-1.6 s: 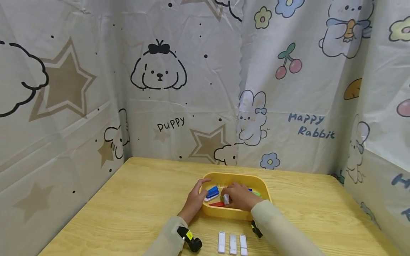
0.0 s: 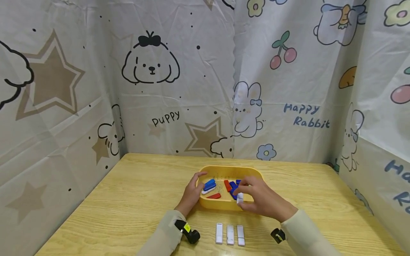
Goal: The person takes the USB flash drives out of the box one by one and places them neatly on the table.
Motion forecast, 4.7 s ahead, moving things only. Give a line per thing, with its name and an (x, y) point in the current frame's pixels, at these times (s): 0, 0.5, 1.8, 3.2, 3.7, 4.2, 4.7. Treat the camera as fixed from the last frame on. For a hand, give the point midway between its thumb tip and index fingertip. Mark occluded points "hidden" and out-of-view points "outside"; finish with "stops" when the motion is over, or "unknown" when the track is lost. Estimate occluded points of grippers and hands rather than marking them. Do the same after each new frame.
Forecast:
white rectangular USB flash drive: (240, 198) (248, 211) (250, 232) stops
right hand: (231, 198) (238, 211) (239, 231) stops

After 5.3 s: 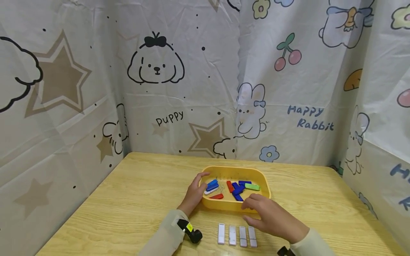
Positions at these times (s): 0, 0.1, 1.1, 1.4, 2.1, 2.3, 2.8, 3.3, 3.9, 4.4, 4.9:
white rounded USB flash drive: (211, 191) (211, 191) (211, 191) (211, 192) (214, 190) (214, 190) (214, 191) (214, 191) (214, 190) (214, 187) (223, 186)
right hand: (236, 213) (234, 209) (208, 189) (205, 190) (205, 191) (205, 191) (205, 193) (206, 192) (205, 191) (205, 187) (214, 188)

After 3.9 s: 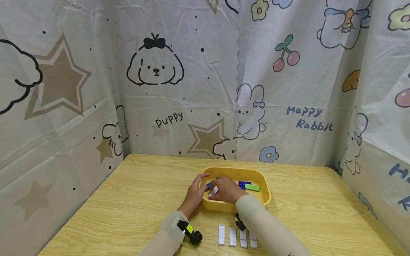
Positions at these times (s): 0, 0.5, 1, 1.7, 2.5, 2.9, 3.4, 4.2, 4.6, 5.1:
white rounded USB flash drive: (214, 191) (213, 188) (223, 187) (249, 213) (265, 232) (264, 235) stops
right hand: (205, 192) (205, 188) (214, 189) (239, 213) (254, 233) (253, 233) stops

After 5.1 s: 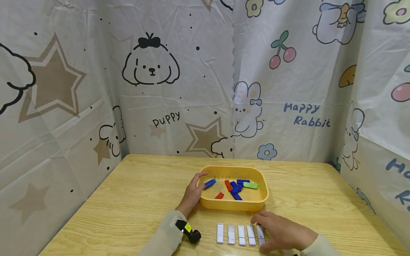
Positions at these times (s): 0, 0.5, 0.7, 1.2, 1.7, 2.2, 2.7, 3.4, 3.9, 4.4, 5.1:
dark blue USB flash drive: (238, 188) (238, 188) (238, 188) (238, 188) (238, 188) (238, 188) (238, 189) (238, 189) (239, 188) (241, 185) (254, 201)
right hand: (248, 233) (242, 218) (241, 208) (237, 189) (232, 189) (229, 190) (229, 192) (229, 190) (229, 189) (231, 186) (244, 202)

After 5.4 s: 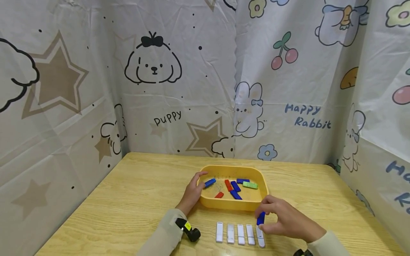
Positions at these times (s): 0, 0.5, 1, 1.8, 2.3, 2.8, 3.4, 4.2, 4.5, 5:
dark blue USB flash drive: (261, 218) (270, 229) (271, 235) stops
right hand: (250, 218) (258, 230) (258, 231) (258, 232) (258, 232) (258, 231) (252, 209) (236, 189) (232, 191) (231, 192)

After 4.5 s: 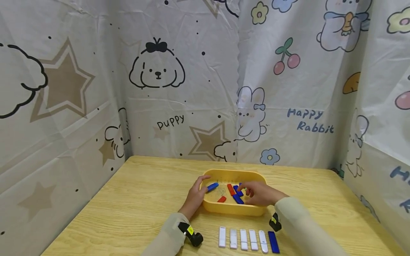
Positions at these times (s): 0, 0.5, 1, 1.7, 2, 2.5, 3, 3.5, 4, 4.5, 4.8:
dark blue USB flash drive: (238, 199) (238, 199) (238, 199) (240, 199) (240, 197) (240, 192) (230, 197) (217, 219) (214, 232) (212, 235) (212, 236)
right hand: (235, 195) (234, 196) (234, 196) (235, 197) (234, 197) (233, 192) (226, 196) (213, 217) (210, 230) (208, 233) (207, 233)

